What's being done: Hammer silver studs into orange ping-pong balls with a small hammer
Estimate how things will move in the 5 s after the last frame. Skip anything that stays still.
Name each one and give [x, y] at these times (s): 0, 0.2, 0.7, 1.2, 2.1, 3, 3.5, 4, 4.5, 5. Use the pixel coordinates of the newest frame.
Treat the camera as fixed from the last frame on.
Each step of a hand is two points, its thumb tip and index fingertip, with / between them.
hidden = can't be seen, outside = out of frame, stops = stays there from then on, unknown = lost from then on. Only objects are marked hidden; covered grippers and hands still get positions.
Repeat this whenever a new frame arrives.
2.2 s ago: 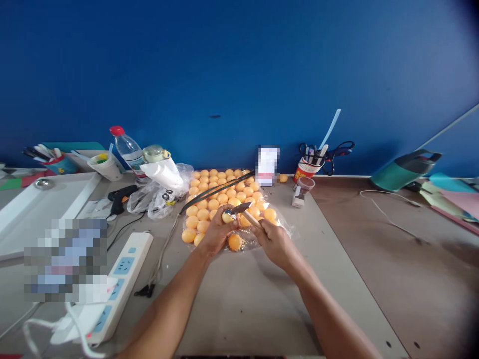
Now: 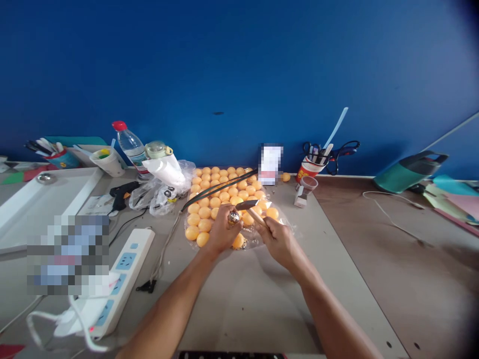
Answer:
left hand: [240, 222]/[237, 209] [239, 221]/[236, 208] [240, 222]/[236, 206] [239, 218]/[233, 205] [239, 218]/[234, 204] [239, 218]/[235, 206] [240, 218]/[236, 208] [241, 218]/[235, 208] [225, 201]/[232, 206] [219, 198]/[232, 210]

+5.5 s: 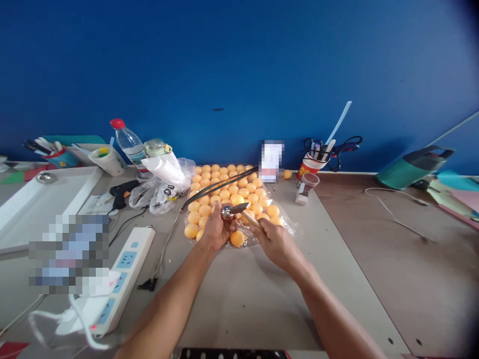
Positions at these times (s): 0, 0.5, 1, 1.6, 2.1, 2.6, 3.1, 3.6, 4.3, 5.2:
small hammer with wooden handle: [249, 217] [253, 215] [254, 213] [256, 213] [252, 215] [252, 214] [258, 212] [253, 214] [259, 211] [260, 210]
left hand: [220, 197]/[231, 211] [221, 198]/[231, 201] [228, 204]/[233, 200] [222, 197]/[234, 209] [223, 199]/[230, 196] [223, 198]/[235, 207] [233, 209]/[232, 195] [234, 210]/[233, 203] [234, 209]/[234, 204] [236, 211]/[236, 195]

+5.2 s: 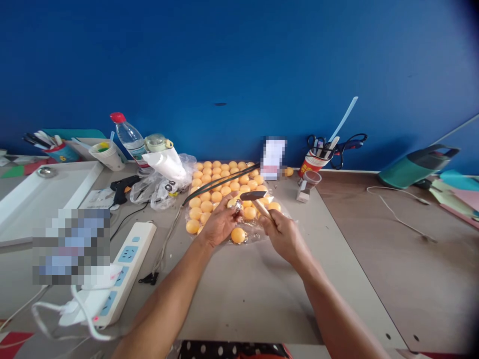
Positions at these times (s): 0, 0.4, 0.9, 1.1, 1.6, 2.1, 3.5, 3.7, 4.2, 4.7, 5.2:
small hammer with wooden handle: [261, 206] [257, 209] [280, 203] [290, 208] [293, 209] [292, 211] [300, 225] stops
left hand: [238, 208]/[237, 191] [240, 208]/[239, 193] [246, 214]/[240, 200] [248, 218]/[242, 201] [247, 218]/[243, 201] [246, 214]/[239, 199] [239, 211]/[232, 200] [240, 210]/[232, 200] [241, 211]/[233, 200] [242, 212]/[235, 201] [243, 212]/[237, 199]
right hand: [260, 219]/[269, 230] [259, 221]/[267, 232] [277, 209]/[279, 212] [283, 207]/[286, 206] [285, 207]/[288, 208] [288, 210]/[288, 209] [259, 223]/[249, 221] [253, 230]/[248, 233] [250, 233]/[248, 236] [248, 232]/[246, 236] [254, 219]/[254, 222]

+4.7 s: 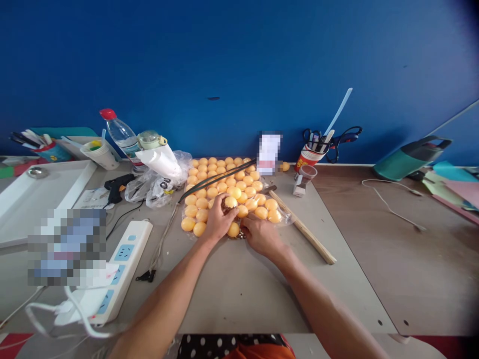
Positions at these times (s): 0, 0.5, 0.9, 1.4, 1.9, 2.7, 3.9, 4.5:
orange ping-pong ball with silver studs: [231, 202] [232, 202] [236, 201] [241, 204] stops
left hand: [238, 208]/[231, 197] [239, 208]/[233, 196] [239, 206]/[238, 191] [243, 210]/[241, 195] stops
right hand: [245, 228]/[243, 232] [250, 215]/[250, 217] [252, 211]/[252, 211] stops

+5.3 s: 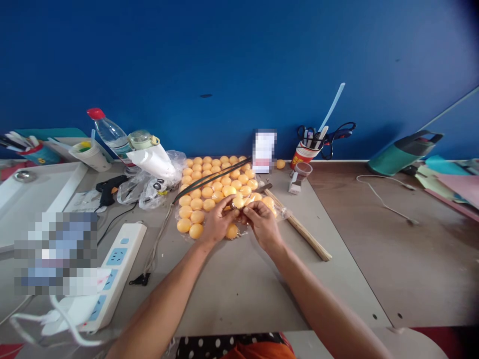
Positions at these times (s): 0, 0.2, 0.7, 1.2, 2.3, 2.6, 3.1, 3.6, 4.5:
orange ping-pong ball with silver studs: [238, 202] [234, 199] [229, 197] [231, 198] [230, 199] [227, 200] [225, 199] [223, 197] [227, 199]
left hand: [240, 210]/[238, 196] [236, 206]/[233, 192] [232, 203]/[228, 189] [232, 204]/[229, 192] [232, 202]/[230, 190] [224, 197]/[225, 186] [221, 197]/[224, 186] [227, 199]/[223, 186] [234, 206]/[230, 190]
right hand: [244, 207]/[248, 211] [247, 209]/[250, 210] [240, 227]/[237, 228] [240, 228]/[236, 230] unknown

